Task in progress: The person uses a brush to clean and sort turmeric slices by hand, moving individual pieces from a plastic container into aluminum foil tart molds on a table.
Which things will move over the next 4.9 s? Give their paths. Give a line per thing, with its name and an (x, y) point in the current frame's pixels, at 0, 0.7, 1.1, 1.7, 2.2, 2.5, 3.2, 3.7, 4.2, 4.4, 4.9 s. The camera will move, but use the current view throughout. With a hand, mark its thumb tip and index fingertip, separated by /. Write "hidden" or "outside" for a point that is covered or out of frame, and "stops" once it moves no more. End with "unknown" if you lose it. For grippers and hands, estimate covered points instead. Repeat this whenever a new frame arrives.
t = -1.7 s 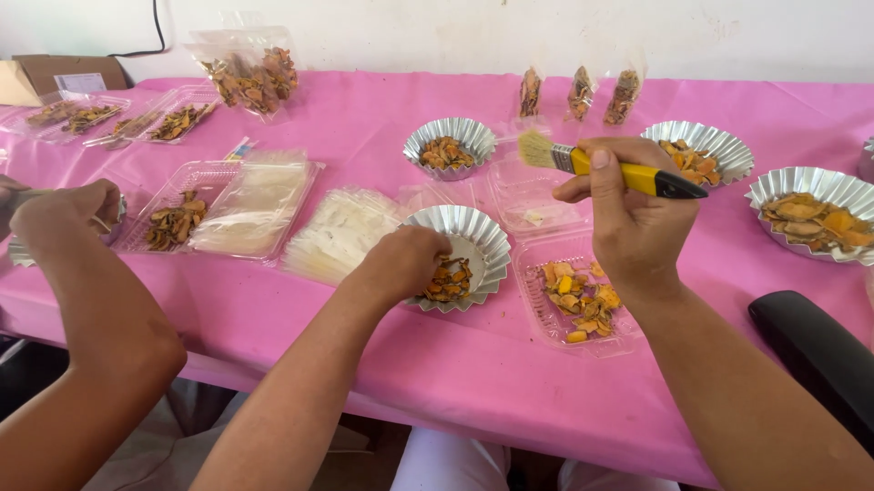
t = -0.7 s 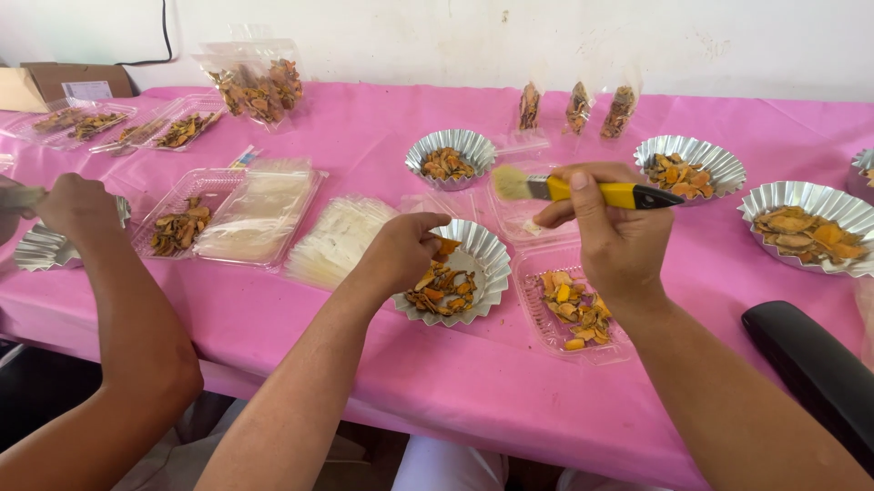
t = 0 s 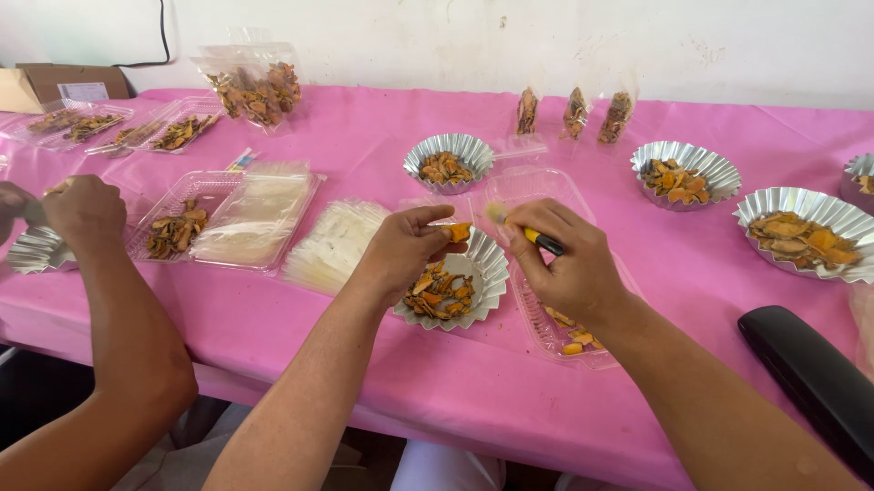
yellow-handled paintbrush: (524, 230) (521, 217) (522, 212) (540, 221) (572, 194) (591, 180) (569, 198) (566, 201) (560, 206) (556, 206) (556, 196)
broad orange turmeric slice: (456, 233) (491, 225) (491, 223) (466, 216) (483, 230) hidden hidden hidden hidden hidden hidden
left hand: (448, 235)/(449, 208) (488, 225)/(499, 226) (482, 216)/(495, 224) (460, 220)/(462, 218) (475, 234)/(474, 229) (590, 288)/(594, 281) (456, 290)/(459, 284) (451, 283)/(448, 275) (460, 258)/(461, 256) (462, 229)/(465, 227) (476, 230)/(477, 221)
right hand: (506, 227)/(501, 231) (509, 234)/(497, 225) (514, 231)/(496, 216) (529, 219)/(520, 220) (561, 192)/(553, 192) (580, 175)/(574, 178) (558, 193)/(551, 192) (556, 195)/(549, 197) (555, 199)/(547, 203) (552, 194)/(535, 196) (550, 190)/(540, 186)

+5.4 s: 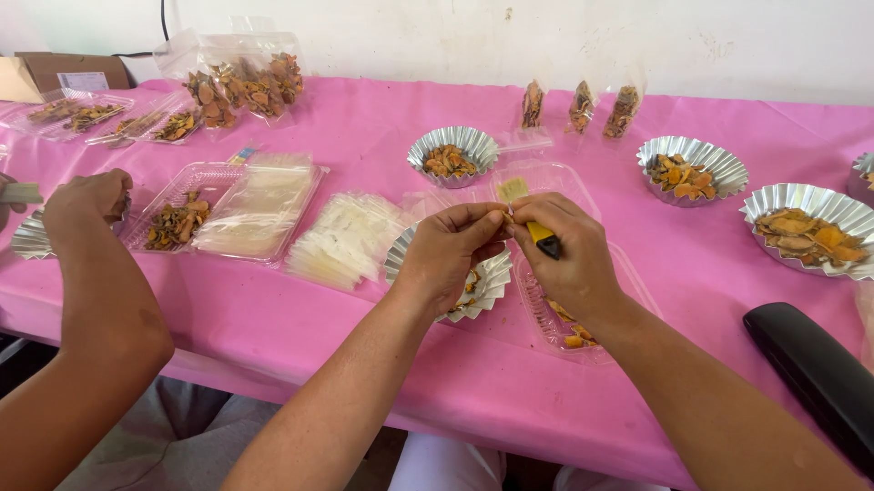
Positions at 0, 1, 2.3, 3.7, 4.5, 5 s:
yellow-handled paintbrush: (531, 221) (536, 224) (599, 175) (544, 214) (593, 183) (565, 196)
small yellow turmeric slice: (507, 215) (474, 223) hidden hidden hidden hidden
left hand: (505, 214)/(506, 207) (475, 227)/(472, 204) (498, 261)/(510, 252) (457, 225)/(457, 221) (460, 262)/(476, 251) (463, 237)/(466, 235)
right hand: (507, 227)/(512, 224) (514, 229)/(512, 222) (586, 167)/(581, 165) (536, 205)/(526, 208) (578, 171)/(572, 175) (559, 183)/(542, 186)

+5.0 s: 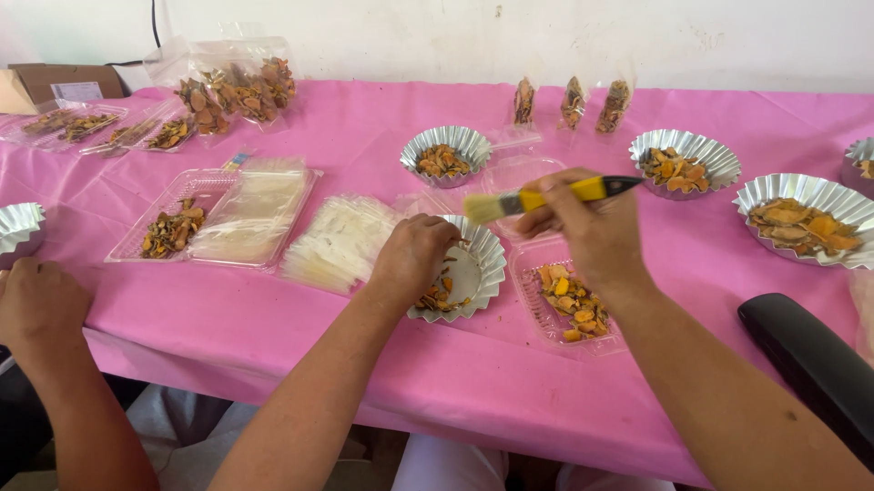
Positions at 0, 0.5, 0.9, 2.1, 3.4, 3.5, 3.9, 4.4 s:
yellow-handled paintbrush: (550, 196) (558, 187) (563, 189) (574, 190) (564, 195) (565, 195) (552, 198) (561, 191)
left hand: (454, 239)/(457, 237) (455, 228)/(454, 224) (475, 238)/(474, 240) (425, 265)/(433, 260) (429, 266)/(431, 264) (429, 266)/(430, 265) (466, 237)/(463, 220) (472, 225)/(466, 212)
right hand: (544, 184)/(528, 187) (556, 176)/(543, 179) (550, 178)/(542, 181) (564, 178)/(556, 182) (555, 185)/(545, 188) (555, 184)/(547, 188) (548, 183)/(529, 188) (565, 172)/(557, 178)

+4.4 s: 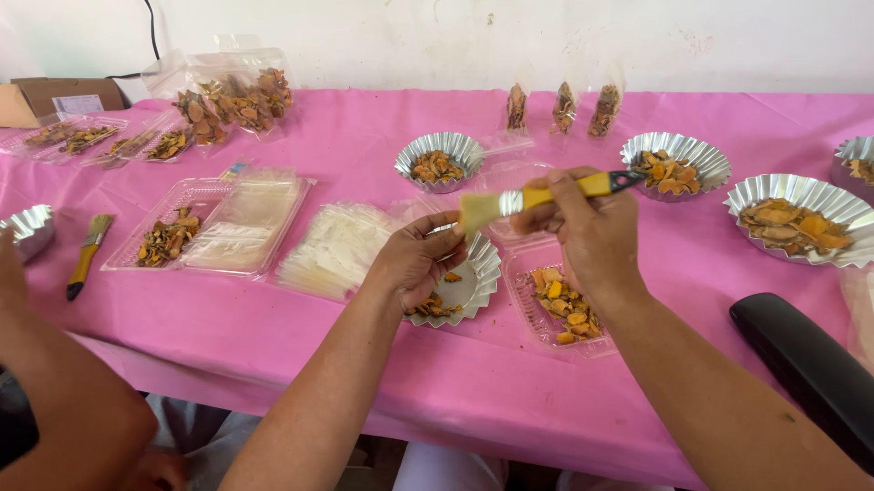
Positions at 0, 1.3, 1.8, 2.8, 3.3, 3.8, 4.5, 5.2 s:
yellow-handled paintbrush: (549, 195) (501, 239) (524, 228) (606, 177) (560, 190) (560, 188) (613, 163) (600, 173)
small turmeric slice: (457, 230) (476, 228) (458, 236) hidden hidden hidden hidden hidden
left hand: (464, 230)/(459, 218) (472, 228)/(478, 226) (455, 229)/(452, 220) (449, 269)/(449, 263) (456, 239)/(456, 238) (465, 230)/(463, 233) (507, 247)/(506, 237) (429, 295)/(435, 282)
right hand: (553, 177)/(545, 182) (490, 251)/(472, 243) (511, 215)/(499, 222) (596, 151)/(582, 167) (552, 172)/(531, 174) (565, 171)/(540, 177) (635, 138)/(611, 156) (626, 145)/(609, 161)

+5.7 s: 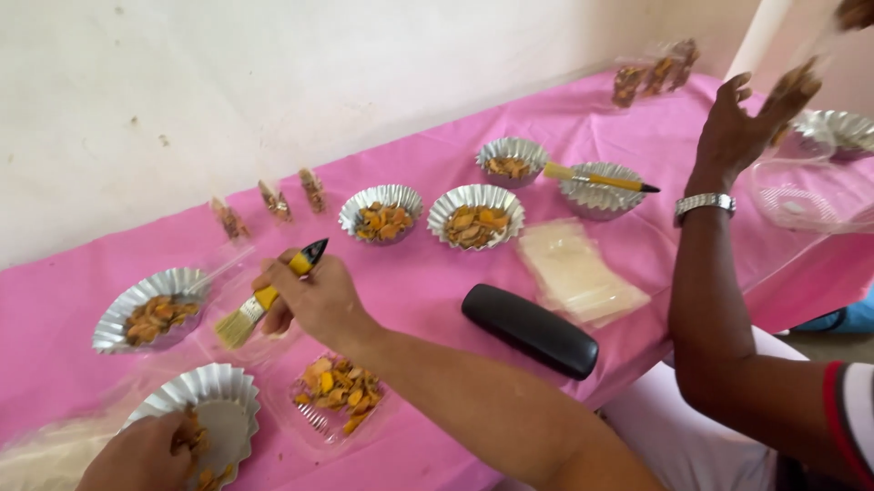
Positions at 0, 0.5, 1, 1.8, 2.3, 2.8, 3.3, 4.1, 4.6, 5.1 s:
yellow-handled paintbrush: (272, 293) (268, 301) (263, 311) (285, 324) (277, 308) (276, 307) (274, 311) (265, 321) (274, 320) (275, 321)
small brown turmeric piece: hidden hidden hidden (218, 353) (232, 343) (232, 338) (229, 343) hidden hidden hidden
left hand: (179, 454)/(182, 450) (227, 393)/(226, 395) (211, 379)/(210, 375) (215, 357)/(215, 360) (227, 348)/(227, 346) (222, 345)/(227, 339) (214, 344)/(223, 339) (219, 349)/(224, 339) (225, 354)/(225, 344) (222, 364)/(231, 360)
right hand: (262, 265)/(253, 289) (256, 273)/(250, 298) (250, 285)/(246, 307) (271, 312)/(267, 325) (274, 304)/(264, 302) (276, 302)/(267, 302) (272, 307)/(258, 305) (264, 321)/(251, 315) (273, 312)/(259, 313) (271, 316)/(258, 314)

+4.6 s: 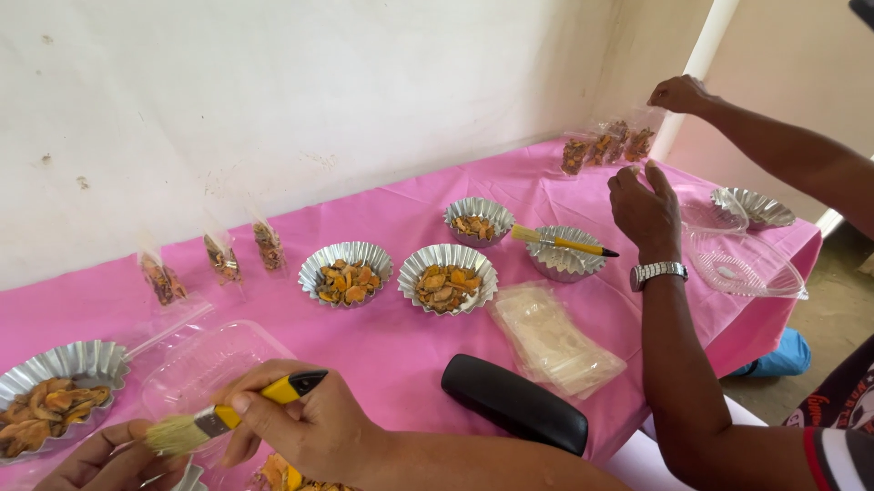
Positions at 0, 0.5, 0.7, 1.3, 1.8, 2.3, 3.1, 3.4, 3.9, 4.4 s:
yellow-handled paintbrush: (236, 411) (241, 415) (241, 416) (268, 406) (270, 407) (268, 410) (276, 380) (271, 402) (274, 380) (265, 390)
left hand: (155, 442)/(154, 429) (154, 465)/(166, 459) outside (125, 485)/(141, 484) (154, 480)/(160, 472) (159, 467)/(166, 469) (157, 451)/(173, 436) (147, 451)/(164, 442) (148, 441)/(167, 432) (153, 443)/(169, 427)
right hand: (237, 401)/(217, 400) (237, 410)/(217, 406) (236, 407)/(219, 409) (254, 400)/(237, 403) (254, 399)/(238, 403) (255, 401)/(234, 405) (285, 372)/(261, 373) (272, 392)/(247, 399) (286, 372)/(258, 373) (274, 387)/(250, 394)

